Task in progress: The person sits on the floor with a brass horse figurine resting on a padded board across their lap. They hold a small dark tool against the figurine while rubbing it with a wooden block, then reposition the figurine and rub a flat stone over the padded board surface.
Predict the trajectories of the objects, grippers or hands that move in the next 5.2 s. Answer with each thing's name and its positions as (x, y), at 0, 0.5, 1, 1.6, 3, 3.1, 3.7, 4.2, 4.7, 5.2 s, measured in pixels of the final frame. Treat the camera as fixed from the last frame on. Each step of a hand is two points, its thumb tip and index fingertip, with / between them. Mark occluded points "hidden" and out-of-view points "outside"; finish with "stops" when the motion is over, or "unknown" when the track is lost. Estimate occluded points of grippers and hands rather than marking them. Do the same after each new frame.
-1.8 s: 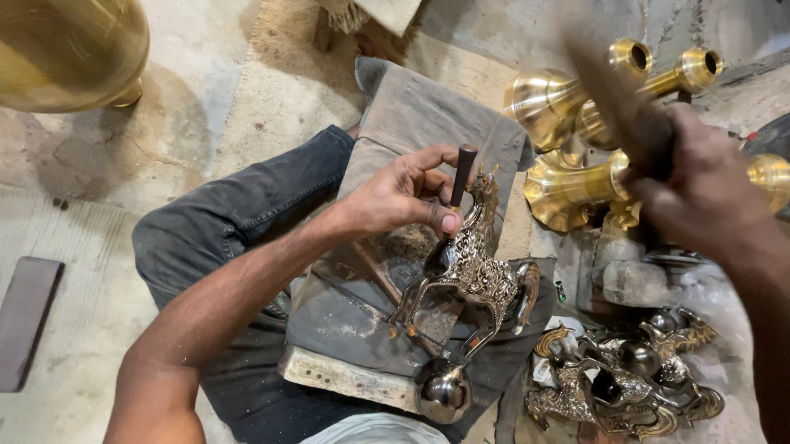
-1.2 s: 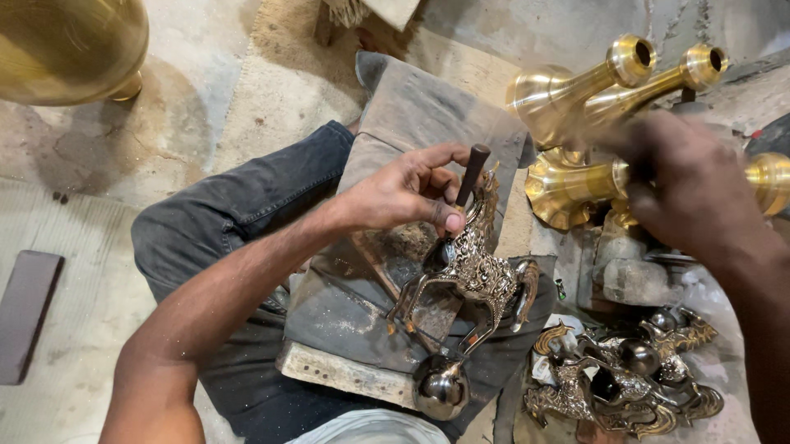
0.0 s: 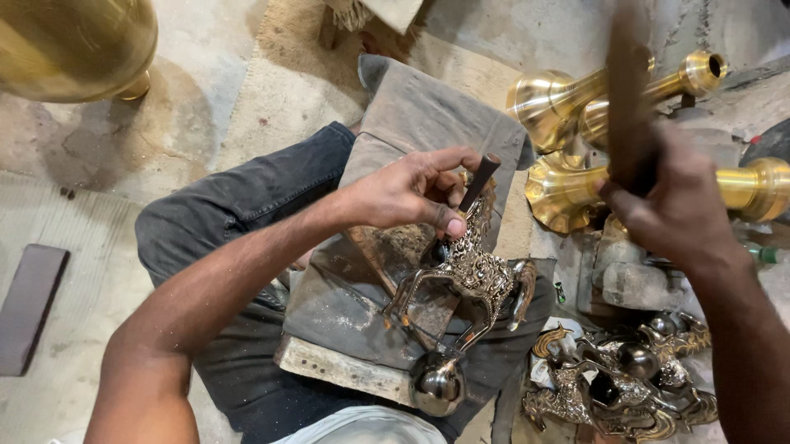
small dark chisel: (478, 185) (480, 186) (481, 187) (479, 192) (485, 200) (485, 202) (485, 210) (483, 214) (479, 212) (464, 231)
wooden striking stick: (630, 101) (641, 113) (649, 117) (561, 177) (628, 185) (633, 177) (569, 203) (566, 204) (675, 156) (625, 210)
left hand: (462, 234)/(492, 169) (464, 235)/(493, 172) (463, 234)/(487, 168) (464, 237)/(487, 172) (465, 244)/(488, 176) (467, 247)/(495, 179) (465, 254)/(496, 189) (458, 259)/(492, 192) (462, 258)/(491, 198) (440, 273)/(477, 212)
right hand: (618, 180)/(614, 153) (613, 189)/(620, 161) (607, 198)/(615, 175) (609, 207)/(621, 173) (602, 215)/(630, 195) (604, 219)/(622, 192) (604, 233)/(627, 202) (603, 236)/(625, 209) (592, 235)/(632, 229) (601, 248)/(630, 222)

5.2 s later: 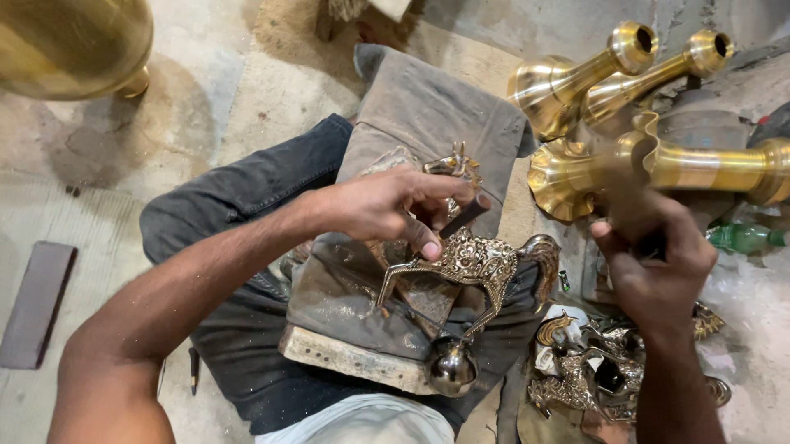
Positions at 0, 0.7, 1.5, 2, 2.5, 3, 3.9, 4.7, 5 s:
small dark chisel: (464, 217) (459, 216) (468, 242) (473, 256) (476, 251) (472, 260) (470, 269) (468, 278) (465, 277)
wooden striking stick: (627, 191) (677, 172) (575, 241) (563, 266) (636, 266) (634, 287) (546, 292) (535, 300) (543, 299)
left hand: (441, 259)/(477, 198) (438, 261)/(473, 203) (444, 273)/(501, 224) (440, 279)/(493, 244) (439, 279)/(483, 244) (435, 285)/(486, 255) (430, 289)/(477, 267) (428, 289)/(474, 272) (425, 285)/(473, 270)
right hand: (603, 231)/(632, 203) (604, 232)/(645, 218) (618, 259)/(629, 230) (581, 288)/(610, 271) (559, 301)/(594, 285) (566, 299)/(607, 285) (537, 319)/(576, 297) (522, 323)/(555, 302) (529, 324)/(563, 301)

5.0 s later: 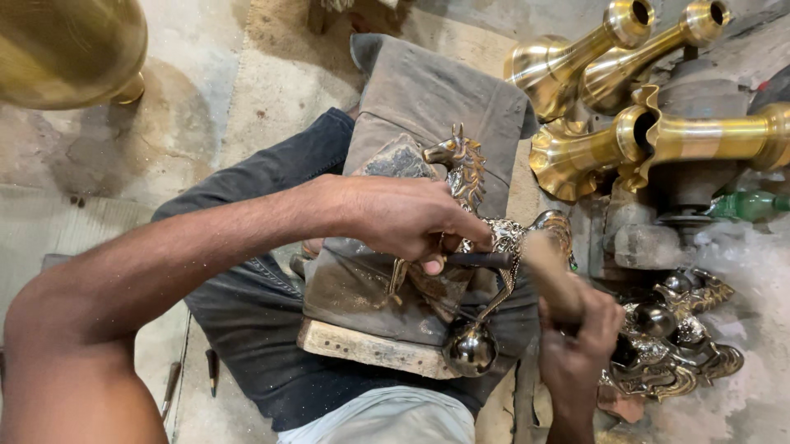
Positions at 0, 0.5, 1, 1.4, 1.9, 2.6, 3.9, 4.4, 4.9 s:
engraved metal horse figurine: (494, 238) (494, 238) (494, 238) (494, 238) (494, 238) (494, 238) (423, 256) (432, 285) (437, 282)
small dark chisel: (476, 260) (472, 261) (472, 258) (470, 259) hidden hidden (342, 331) (326, 333) (287, 278)
wooden striking stick: (553, 277) (538, 283) (606, 288) (554, 278) (593, 262) (494, 326) (499, 399) (499, 399) (470, 361)
left hand: (438, 271)/(484, 253) (432, 273)/(470, 253) (431, 280)/(479, 251) (428, 282)/(481, 250) (443, 328)/(556, 351) (333, 379)/(350, 368) (423, 381)/(362, 356) (403, 384)/(345, 351) (317, 312)/(320, 276)
right hand: (541, 303)/(573, 278) (538, 303)/(570, 279) (533, 298)/(563, 281) (536, 301)/(562, 290) (531, 295)/(557, 275) (500, 308)/(510, 296) (440, 176)/(427, 158) (485, 190)/(483, 159) (458, 323)/(464, 288)

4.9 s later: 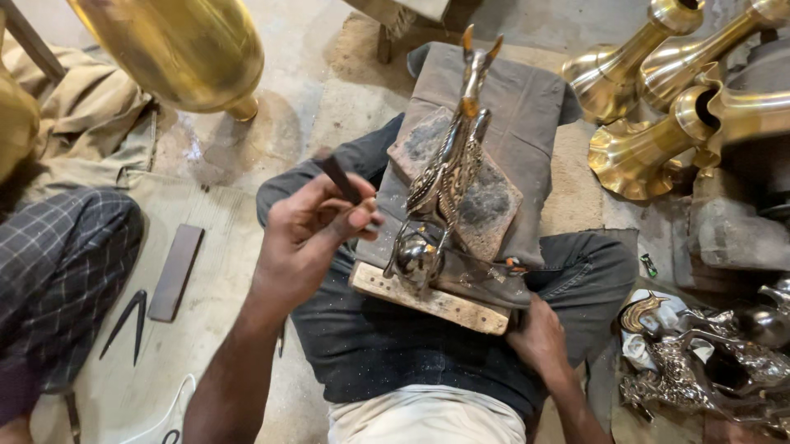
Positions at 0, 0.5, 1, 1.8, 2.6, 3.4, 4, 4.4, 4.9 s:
small dark chisel: (341, 180) (428, 148) (430, 152) (417, 148) (418, 155) (402, 184) (395, 170) (390, 160) (383, 147)
wooden striking stick: (516, 321) (733, 161) (582, 57) hidden hidden hidden hidden (621, 65) outside
left hand: (362, 209)/(366, 187) (429, 185)/(443, 121) (411, 176)/(433, 118) (417, 185)/(428, 136) (407, 191)/(422, 142) (409, 204)/(416, 177) (389, 230)/(400, 217) (396, 202)/(382, 166) (427, 180)/(389, 127)
right hand: (516, 316)/(522, 281) (651, 245)/(683, 205) (668, 77)/(689, 50) (668, 43)/(680, 43) (634, 58)/(641, 20) (635, 67)/(644, 25) (664, 63)/(617, 7) (668, 39)/outside outside

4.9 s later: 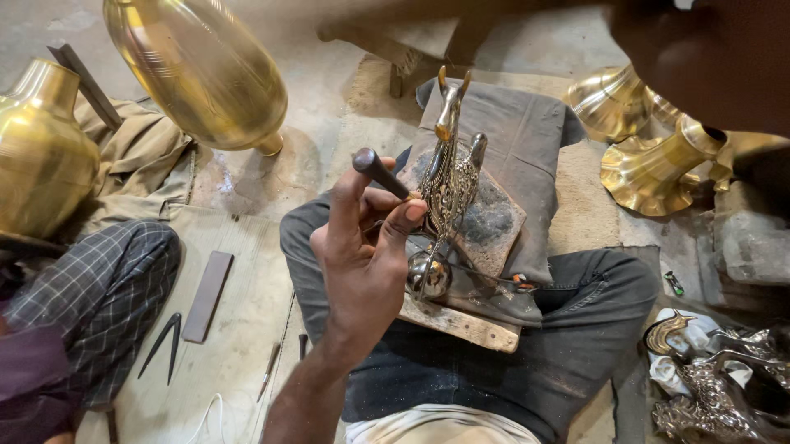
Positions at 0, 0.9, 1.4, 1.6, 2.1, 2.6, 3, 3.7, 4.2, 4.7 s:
small dark chisel: (383, 176) (391, 187) (379, 182) (377, 185) (373, 193) (379, 211) (385, 225) (415, 180) stops
wooden striking stick: (481, 12) (461, 77) (460, 35) outside (468, 6) (417, 117) (428, 136) (521, 83) (544, 114) (543, 48)
left hand: (422, 203)/(387, 159) (421, 207)/(381, 163) (419, 206)/(382, 166) (418, 208)/(384, 174) (411, 216)/(384, 184) (405, 221)/(380, 191) (406, 231)/(387, 206) (405, 202)/(412, 164) (383, 211)/(431, 151) (395, 203)/(417, 169)
right hand: (635, 25)/(616, 14) (633, 29)/(625, 24) (619, 40)/(612, 37) (610, 38)/(609, 27) (603, 49)/(595, 25) (587, 65)/(570, 28) (573, 84)/(544, 33) (645, 60)/(614, 11) (675, 46)/(680, 44) (656, 61)/(674, 65)

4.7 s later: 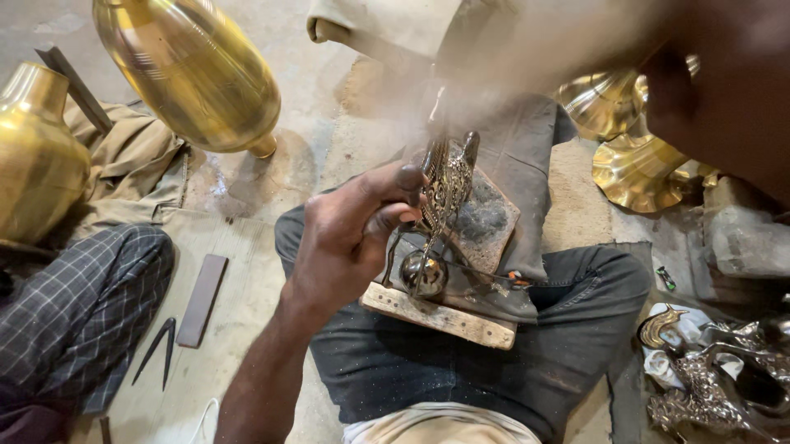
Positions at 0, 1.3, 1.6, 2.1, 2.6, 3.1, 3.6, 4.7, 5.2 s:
engraved metal horse figurine: (444, 187) (444, 187) (444, 187) (444, 187) (444, 187) (444, 187) (444, 187) (460, 179) (543, 140)
small dark chisel: (411, 184) (397, 187) (396, 193) (394, 202) (392, 222) (346, 212) (305, 203) (371, 258) (401, 210)
wooden striking stick: (531, 55) hidden (486, 116) (529, 46) (465, 112) (401, 178) (581, 206) (524, 360) (524, 360)
left hand: (393, 206)/(414, 173) (397, 203)/(399, 176) (387, 213)/(398, 181) (384, 220)/(394, 186) (397, 226)/(397, 205) (391, 241)/(399, 228) (338, 221)/(318, 190) (425, 285)/(385, 273) (392, 260)/(376, 228)
right hand: (637, 68)/(654, 71) (650, 62)/(642, 50) (634, 68)/(623, 52) (623, 79)/(607, 57) (606, 94)/(580, 67) (578, 103)/(551, 77) (582, 273)/(595, 248) (460, 183)/(457, 162) (525, 135)/(533, 88)

